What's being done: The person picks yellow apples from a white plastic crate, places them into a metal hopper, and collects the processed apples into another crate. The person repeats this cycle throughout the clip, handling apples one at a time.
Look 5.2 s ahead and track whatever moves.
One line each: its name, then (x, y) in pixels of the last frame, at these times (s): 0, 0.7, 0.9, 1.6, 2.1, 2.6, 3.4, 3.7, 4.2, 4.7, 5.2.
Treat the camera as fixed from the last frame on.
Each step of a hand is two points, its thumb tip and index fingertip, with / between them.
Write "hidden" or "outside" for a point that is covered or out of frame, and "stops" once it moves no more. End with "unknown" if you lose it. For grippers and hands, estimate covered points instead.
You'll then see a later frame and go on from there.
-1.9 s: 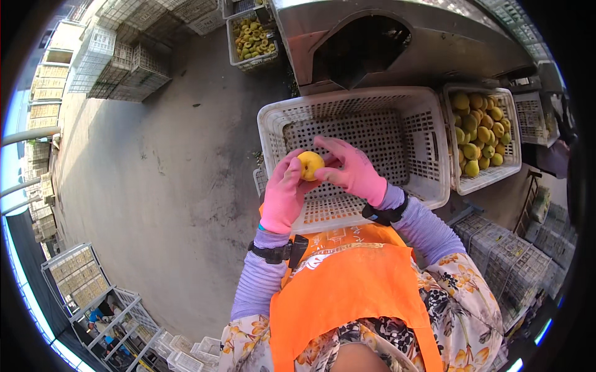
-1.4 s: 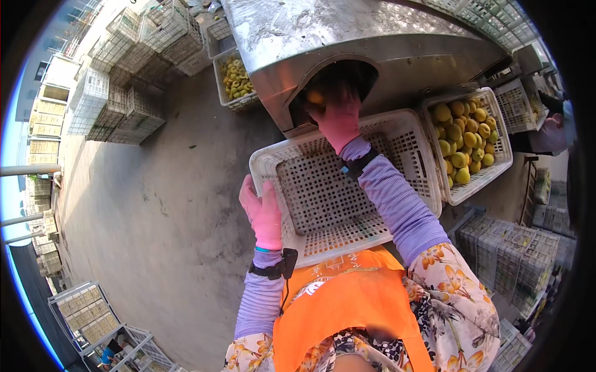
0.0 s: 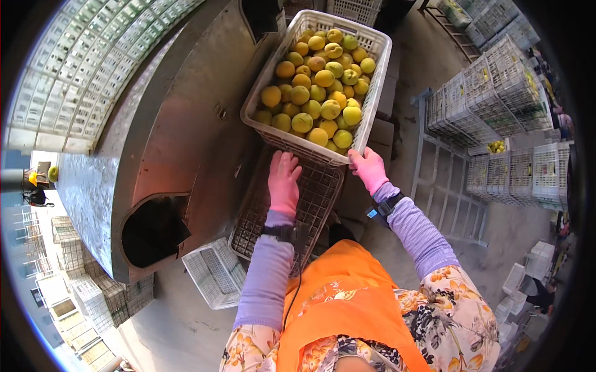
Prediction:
white plastic crate of yellow apples: (318, 88) (301, 179) (279, 221) (266, 222) stops
yellow apple: hidden hidden hidden (275, 187) (268, 202) (233, 240) hidden hidden hidden hidden hidden
yellow-green apple: hidden hidden hidden hidden (231, 241) (220, 254) (207, 273) (202, 267) hidden hidden hidden
yellow apple: hidden hidden hidden hidden hidden (244, 275) (233, 291) (224, 282) (209, 268) (204, 262) (159, 205)
left hand: (283, 160)/(286, 155) (249, 244)/(255, 249) (239, 272)/(241, 277) (240, 239)/(214, 234) (244, 247)/(221, 238) (211, 261)/(231, 246) (216, 274)/(195, 267) (216, 263)/(181, 273) (195, 276)/(200, 262) (186, 271)/(194, 248) (228, 257)/(214, 252)
right hand: (351, 152)/(354, 155) (374, 127)/(377, 112) (328, 147)/(330, 147) (285, 195)/(265, 178) (270, 216)/(257, 185) (239, 258)/(223, 220) (171, 216)/(158, 192) (206, 286)/(195, 250) (157, 223)/(149, 192) (218, 278)/(193, 247) (160, 217)/(153, 190)

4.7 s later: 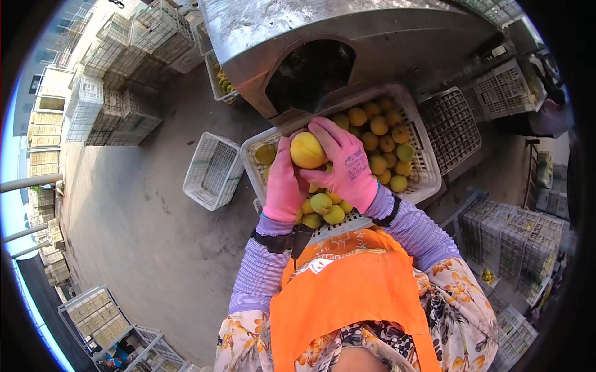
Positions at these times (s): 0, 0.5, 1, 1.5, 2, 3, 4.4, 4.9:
yellow apple: (308, 150) (298, 67) hidden hidden hidden hidden hidden hidden
yellow apple: hidden hidden (354, 147) (332, 163) (304, 91) hidden hidden hidden
yellow apple: hidden hidden hidden (300, 163) (291, 156) (305, 96) hidden hidden
yellow apple: hidden hidden hidden (315, 193) (301, 193) (295, 173) hidden hidden
left hand: (286, 141)/(304, 130) (303, 164)/(288, 150) (332, 166)/(318, 144) (281, 171)/(312, 150) (304, 165)/(279, 139) (288, 148)/(272, 131) (332, 195)/(319, 168) (328, 180)/(328, 164)
right hand: (303, 175)/(313, 128) (286, 76)/(305, 52) (350, 161)/(357, 144) (333, 185)/(333, 140) (294, 97)/(309, 72) (298, 108)/(314, 77) (307, 126)/(315, 106) (333, 151)/(326, 128)

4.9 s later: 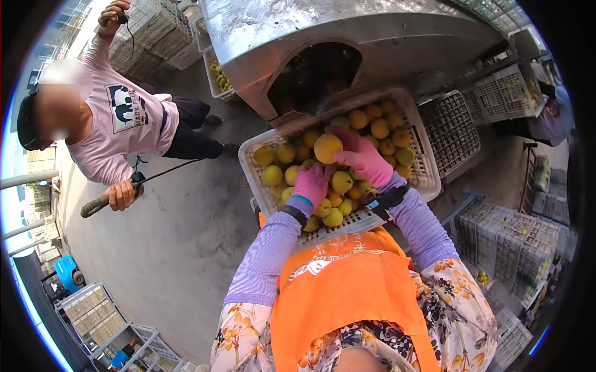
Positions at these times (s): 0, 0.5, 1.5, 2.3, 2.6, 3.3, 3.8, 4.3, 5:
yellow apple: (328, 148) (344, 151) hidden hidden hidden hidden hidden hidden hidden
yellow-green apple: hidden (313, 164) (299, 127) hidden hidden hidden hidden hidden hidden
yellow apple: hidden (311, 190) (297, 169) (306, 155) (318, 146) hidden hidden hidden hidden
yellow-green apple: hidden hidden hidden hidden hidden (357, 168) (354, 164) (332, 140) hidden
yellow apple: hidden hidden hidden hidden hidden hidden hidden (307, 192) (292, 175)
left hand: (327, 181)/(327, 166) (312, 170)/(306, 155) (267, 121)/(304, 119) (275, 134)/(297, 121) (288, 140)/(314, 125) (333, 204)/(330, 180) (338, 202)/(330, 185) (293, 169)/(295, 152) (302, 165)/(280, 143)
right hand: (335, 155)/(327, 131) (331, 174)/(344, 122) (294, 138)/(302, 95) (306, 171)/(305, 125) (314, 173)/(318, 123) (305, 107)/(310, 89) (355, 175)/(352, 143) (323, 159)/(339, 116) (290, 174)/(302, 125)

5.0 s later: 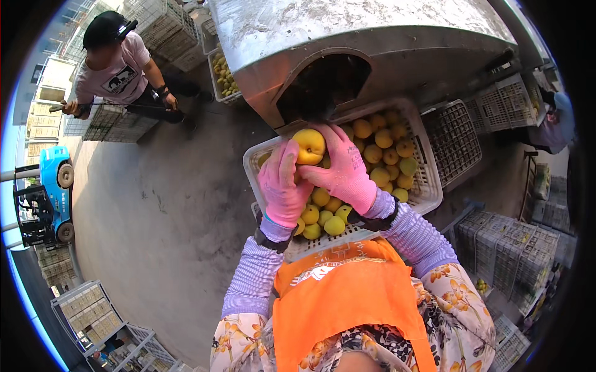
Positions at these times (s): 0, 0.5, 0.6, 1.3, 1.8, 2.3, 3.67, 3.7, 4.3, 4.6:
yellow apple: (299, 174) (288, 162) (283, 165) hidden hidden hidden hidden hidden hidden hidden
yellow apple: hidden hidden hidden hidden hidden (325, 184) (290, 165) stops
yellow apple: hidden hidden hidden hidden (324, 208) (306, 220) (308, 131) (311, 126) hidden hidden
left hand: (309, 165)/(290, 140) (289, 167)/(285, 149) (267, 160)/(286, 147) (300, 186)/(290, 172) (322, 205)/(320, 193) (324, 220)/(310, 193) (304, 226)/(295, 208) (304, 227)/(295, 210) (290, 236)/(295, 219) (299, 215)/(295, 192)
right hand: (299, 171)/(311, 124) (285, 94)/(304, 59) (286, 132)/(298, 83) (287, 103)/(304, 79) (341, 181)/(326, 167) (318, 203)/(329, 161) (296, 144)/(319, 113) (295, 139)/(318, 109) (292, 175)/(286, 159) (308, 187)/(305, 161)

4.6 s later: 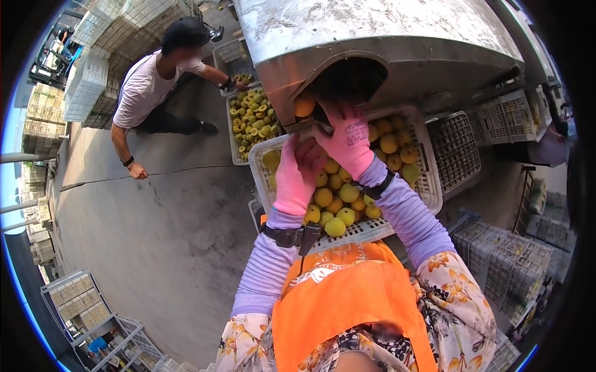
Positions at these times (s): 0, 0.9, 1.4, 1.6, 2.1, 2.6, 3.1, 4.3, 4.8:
yellow apple: (304, 105) (314, 136) (322, 159) (331, 151) (318, 86) hidden hidden hidden hidden
yellow-green apple: hidden hidden hidden hidden hidden hidden (290, 151) (315, 123) hidden
yellow apple: hidden hidden hidden hidden hidden hidden hidden (305, 178) (297, 166)
left hand: (305, 151)/(302, 134) (308, 172)/(308, 154) (300, 160)/(309, 136) (317, 162)/(314, 138) (291, 168)/(286, 153) (314, 173)/(300, 153) (311, 165)/(296, 153) (280, 120)/(312, 122) (269, 129)/(294, 124)
right hand: (315, 128)/(316, 101) (298, 123)/(291, 112) (329, 178)/(337, 131) (324, 175)/(345, 132) (304, 94)/(324, 75) (349, 177)/(340, 165) (348, 184)/(345, 155) (303, 139)/(321, 97) (299, 96)/(318, 58)

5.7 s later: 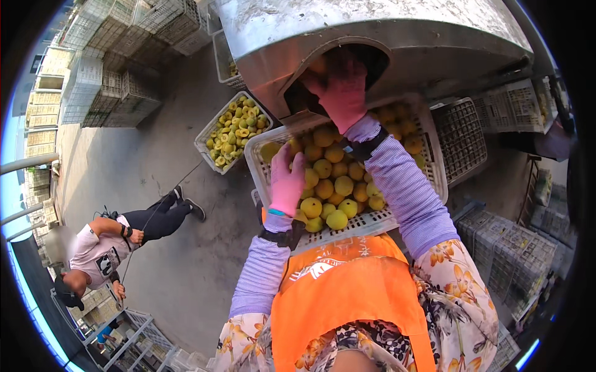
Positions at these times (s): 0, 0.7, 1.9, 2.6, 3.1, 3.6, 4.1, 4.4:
yellow apple: hidden hidden (299, 163) (315, 129) (320, 91) hidden hidden hidden
yellow apple: hidden hidden hidden hidden hidden hidden (379, 159) (356, 147)
yellow apple: hidden hidden hidden hidden hidden hidden (330, 140) (320, 150)
yellow apple: hidden hidden hidden hidden hidden hidden (331, 169) (328, 181)
left hand: (304, 161)/(290, 144) (325, 160)/(313, 140) (270, 126)/(308, 124) (329, 139)/(314, 113) (299, 130)/(298, 117) (335, 138)/(315, 121) (328, 138)/(328, 139) (302, 151)/(335, 148)
right hand: (303, 77)/(323, 53) (340, 128)/(347, 106) (297, 63)/(312, 39) (305, 68)/(320, 43) (313, 105)/(331, 73) (361, 127)/(359, 115) (376, 176)/(376, 146) (357, 174)/(363, 128)

